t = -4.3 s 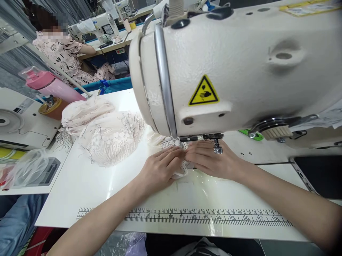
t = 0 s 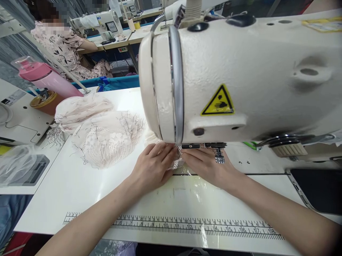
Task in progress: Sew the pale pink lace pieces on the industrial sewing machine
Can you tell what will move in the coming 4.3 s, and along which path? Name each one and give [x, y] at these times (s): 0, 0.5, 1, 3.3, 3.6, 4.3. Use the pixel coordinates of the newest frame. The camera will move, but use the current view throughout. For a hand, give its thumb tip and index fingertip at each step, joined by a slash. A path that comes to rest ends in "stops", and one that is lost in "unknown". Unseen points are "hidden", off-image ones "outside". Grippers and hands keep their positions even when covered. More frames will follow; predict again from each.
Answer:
pale pink lace piece: [166, 148] [165, 147] [164, 147] [158, 138] stops
left hand: [171, 163]/[178, 151] [174, 161]/[180, 149] [174, 162]/[184, 153] [176, 159]/[181, 147] stops

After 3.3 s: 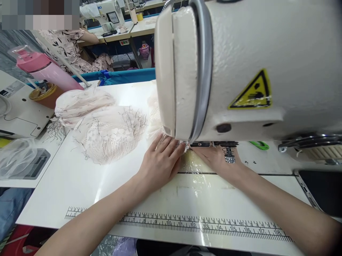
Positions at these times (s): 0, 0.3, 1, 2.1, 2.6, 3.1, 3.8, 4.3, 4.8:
pale pink lace piece: [162, 135] [162, 136] [161, 133] hidden [163, 113] hidden hidden hidden hidden
pale pink lace piece: [110, 134] [110, 134] [110, 134] [110, 134] [109, 132] [176, 164] [174, 158] [175, 158] [173, 156]

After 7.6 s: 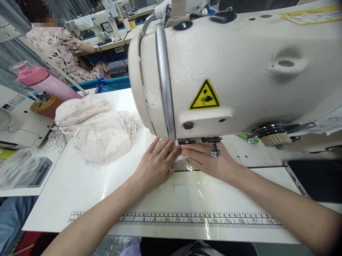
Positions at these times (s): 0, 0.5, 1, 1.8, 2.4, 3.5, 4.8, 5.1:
pale pink lace piece: [170, 153] [166, 150] [165, 147] [166, 148] [168, 148] [165, 146] [165, 151] [165, 152]
left hand: [174, 160]/[181, 146] [170, 162]/[182, 151] [162, 158]/[175, 151] [171, 161]/[175, 148] [173, 161]/[178, 147] [164, 151]/[172, 151] [171, 166]/[175, 159] [170, 165]/[177, 148]

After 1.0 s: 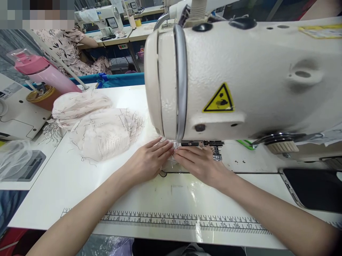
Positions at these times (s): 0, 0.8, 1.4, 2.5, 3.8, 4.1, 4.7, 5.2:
pale pink lace piece: [165, 148] [165, 148] [167, 149] [165, 146] [165, 152] [165, 152] [167, 156] [166, 155]
left hand: [161, 159]/[175, 152] [171, 162]/[175, 149] [172, 162]/[178, 148] [164, 152]/[172, 152] [171, 167]/[175, 160] [169, 166]/[177, 149] [167, 165]/[177, 149] [170, 165]/[177, 146]

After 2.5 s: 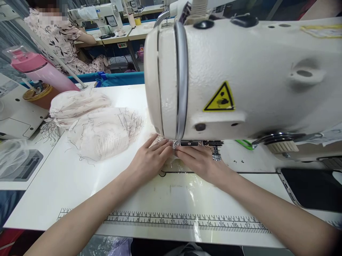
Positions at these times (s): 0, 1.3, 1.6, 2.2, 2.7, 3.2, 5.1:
pale pink lace piece: [165, 146] [164, 152] [164, 152] [167, 155] [166, 155] [167, 153] [161, 144]
left hand: [163, 152]/[171, 152] [170, 167]/[174, 160] [169, 166]/[177, 149] [166, 164]/[177, 148] [170, 164]/[177, 146] [170, 164]/[177, 146] [169, 156]/[175, 146]

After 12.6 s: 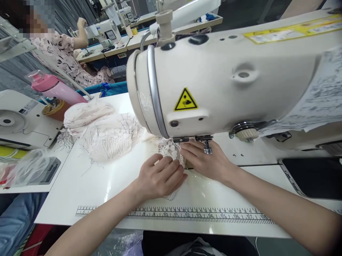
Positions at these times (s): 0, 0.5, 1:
pale pink lace piece: [167, 162] [165, 158] [169, 155]
left hand: [183, 171]/[181, 170] [160, 194]/[168, 191] [174, 170]/[177, 165]
right hand: [193, 150]/[184, 152] [191, 158]/[185, 159] [188, 162]/[186, 162]

